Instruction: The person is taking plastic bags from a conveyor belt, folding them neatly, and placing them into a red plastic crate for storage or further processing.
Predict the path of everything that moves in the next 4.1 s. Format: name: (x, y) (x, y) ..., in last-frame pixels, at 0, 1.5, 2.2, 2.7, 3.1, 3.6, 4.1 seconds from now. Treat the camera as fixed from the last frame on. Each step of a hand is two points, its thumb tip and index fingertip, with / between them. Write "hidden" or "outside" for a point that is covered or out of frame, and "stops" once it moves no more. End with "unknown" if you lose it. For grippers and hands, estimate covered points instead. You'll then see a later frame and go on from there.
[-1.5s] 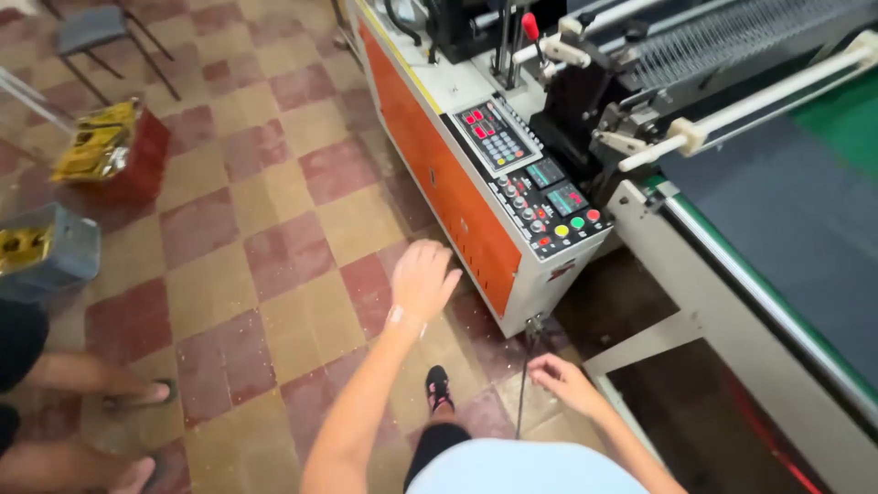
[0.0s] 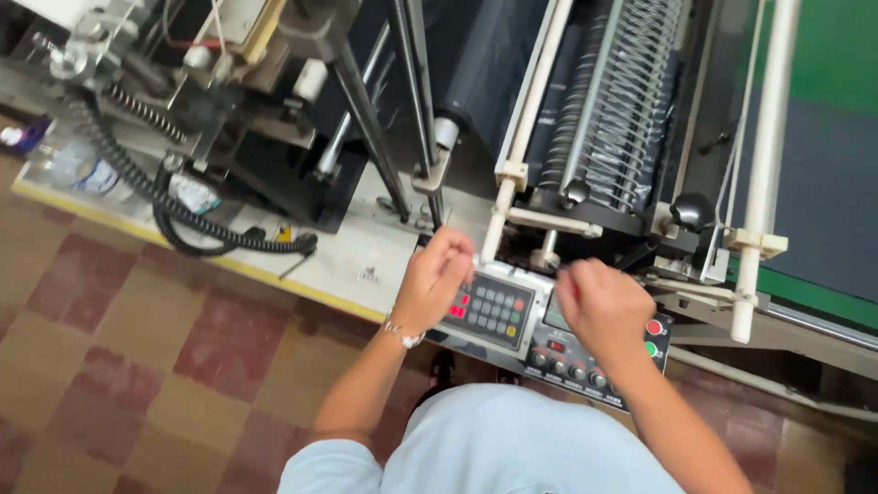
red-handled lever: (565, 277) (567, 292) (535, 280) (529, 282) (531, 281) (528, 295) (540, 307)
left hand: (465, 256)/(471, 255) (597, 308)/(591, 292) (557, 304)/(545, 280) (545, 306)/(533, 281) (514, 323)/(499, 293) (484, 359)/(488, 346) (580, 485)/(583, 459)
right hand: (568, 270)/(579, 289) (557, 293)/(563, 309) (525, 276)/(531, 298) (518, 272)/(520, 293) (520, 269)/(518, 293) (516, 288)/(521, 287) (614, 487)/(612, 474)

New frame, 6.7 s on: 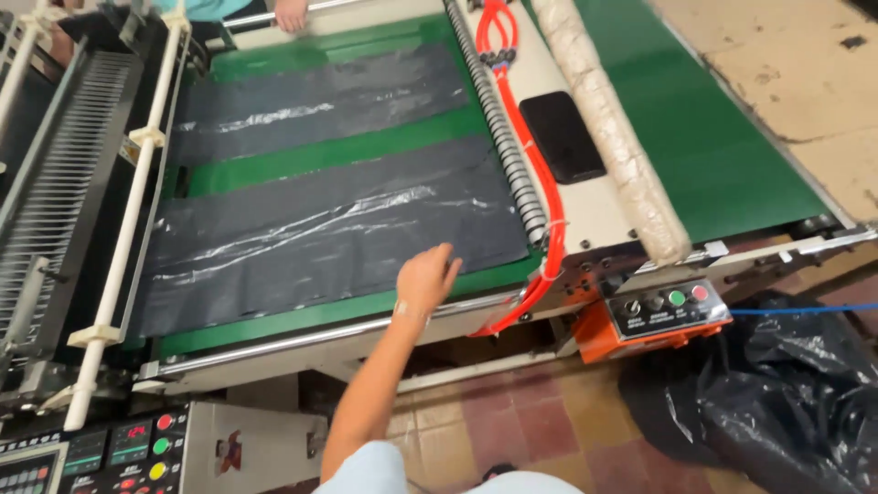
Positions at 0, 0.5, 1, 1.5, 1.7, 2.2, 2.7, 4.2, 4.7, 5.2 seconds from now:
crumpled black trash bag: (761, 401) (761, 401) (761, 401) (761, 401) (761, 401) (761, 401) (761, 401) (839, 405) outside outside
left hand: (456, 265)/(448, 257) (503, 280)/(509, 285) (484, 185)/(478, 170) (475, 185)/(483, 167) (474, 160)/(472, 138) (421, 78)/(419, 56) (446, 371)/(476, 368) outside/(876, 391) outside outside

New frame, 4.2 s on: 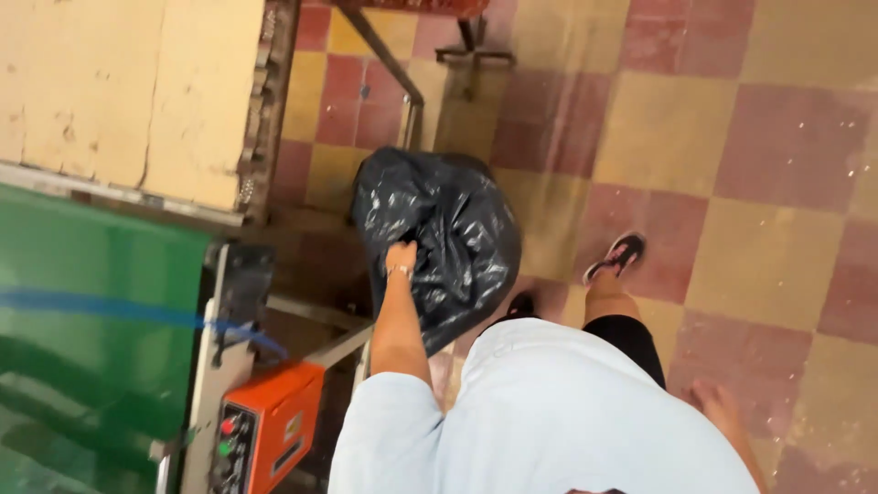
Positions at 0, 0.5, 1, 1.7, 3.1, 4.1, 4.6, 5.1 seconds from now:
crumpled black trash bag: (439, 240) (442, 215) (394, 208) stops
left hand: (415, 240)/(412, 251) (413, 162)/(426, 181) outside outside outside (135, 0)/(144, 20) (134, 8)/(141, 23) (141, 13)/(146, 27)
right hand: (697, 382)/(692, 386) (826, 137)/(826, 147) outside outside outside (45, 8)/(26, 23) (43, 5)/(23, 18) (39, 3)/(27, 20)

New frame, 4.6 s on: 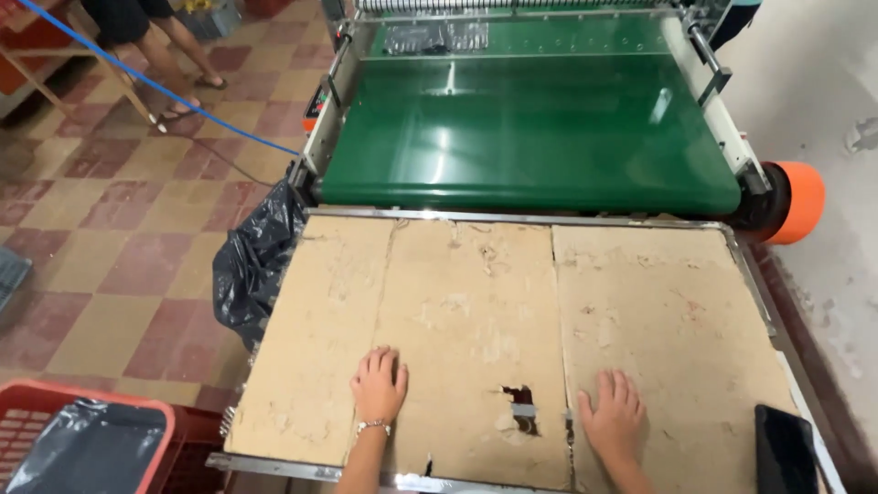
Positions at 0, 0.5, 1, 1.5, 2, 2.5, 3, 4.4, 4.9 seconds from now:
left hand: (404, 367)/(398, 353) (403, 367)/(397, 351) (403, 369)/(395, 353) (403, 370)/(396, 354) (404, 369)/(398, 354) (405, 370)/(400, 354) (405, 370)/(400, 355) (404, 378)/(395, 364) (409, 398)/(397, 376)

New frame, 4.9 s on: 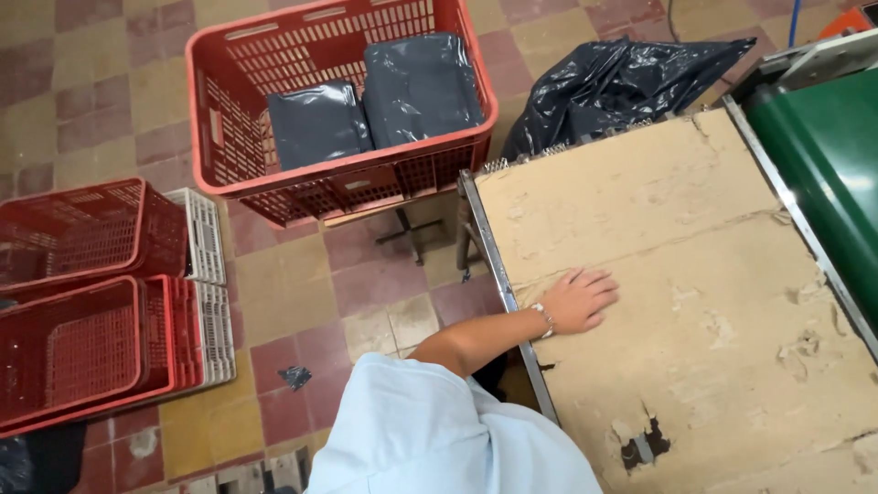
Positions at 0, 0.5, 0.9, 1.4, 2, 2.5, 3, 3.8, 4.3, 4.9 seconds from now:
bundle of flat black plastic bags: (423, 91) (423, 91) (423, 91) (423, 91) (442, 109) (503, 85) (615, 424) (613, 422) (643, 387) (636, 392)
left hand: (602, 319)/(617, 298) (528, 259)/(534, 249) (399, 118)/(393, 100) (402, 66)/(388, 56) (422, 52)/(414, 53) (467, 60)/(463, 80) (693, 394)/(697, 370) (688, 393)/(674, 398) (643, 264)/(633, 263) (547, 355)/(579, 348)

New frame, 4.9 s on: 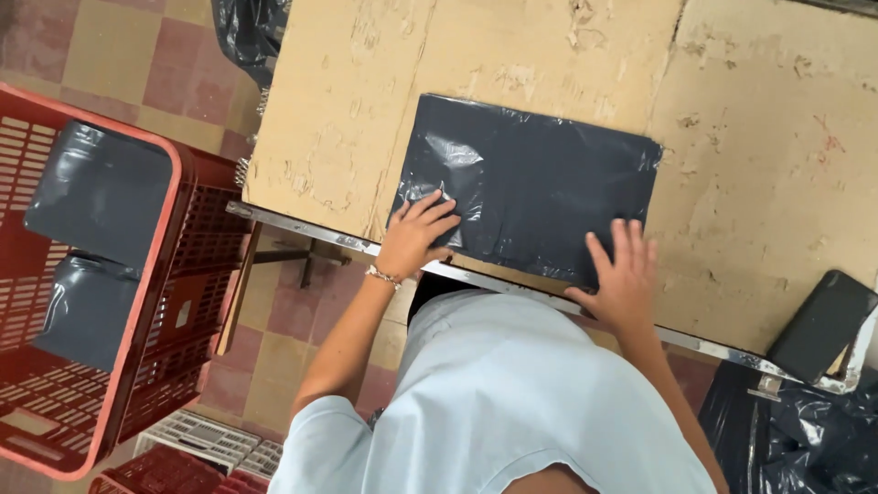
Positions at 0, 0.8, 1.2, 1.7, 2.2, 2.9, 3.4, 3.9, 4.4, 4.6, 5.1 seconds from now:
bundle of flat black plastic bags: (528, 192) (525, 187) (528, 187) (521, 183) (515, 183) (532, 116) (537, 118) (533, 155) (530, 145) (531, 135) (538, 129)
left hand: (445, 252)/(456, 221) (453, 208)/(447, 211) (459, 229)/(457, 206) (471, 251)/(461, 194) (434, 144)/(441, 138) (415, 194)/(388, 187) (411, 210)/(401, 199) (448, 156)/(445, 130) (505, 65)/(502, 43) (504, 62)/(510, 37) (504, 35)/(504, 28)
right hand: (569, 288)/(589, 235) (557, 273)/(582, 231) (579, 254)/(583, 223) (578, 231)/(576, 212) (617, 170)/(612, 125) (615, 181)/(657, 157) (585, 251)/(620, 232) (624, 171)/(641, 149) (616, 76)/(627, 56) (616, 85)/(622, 71) (613, 76)/(612, 67)

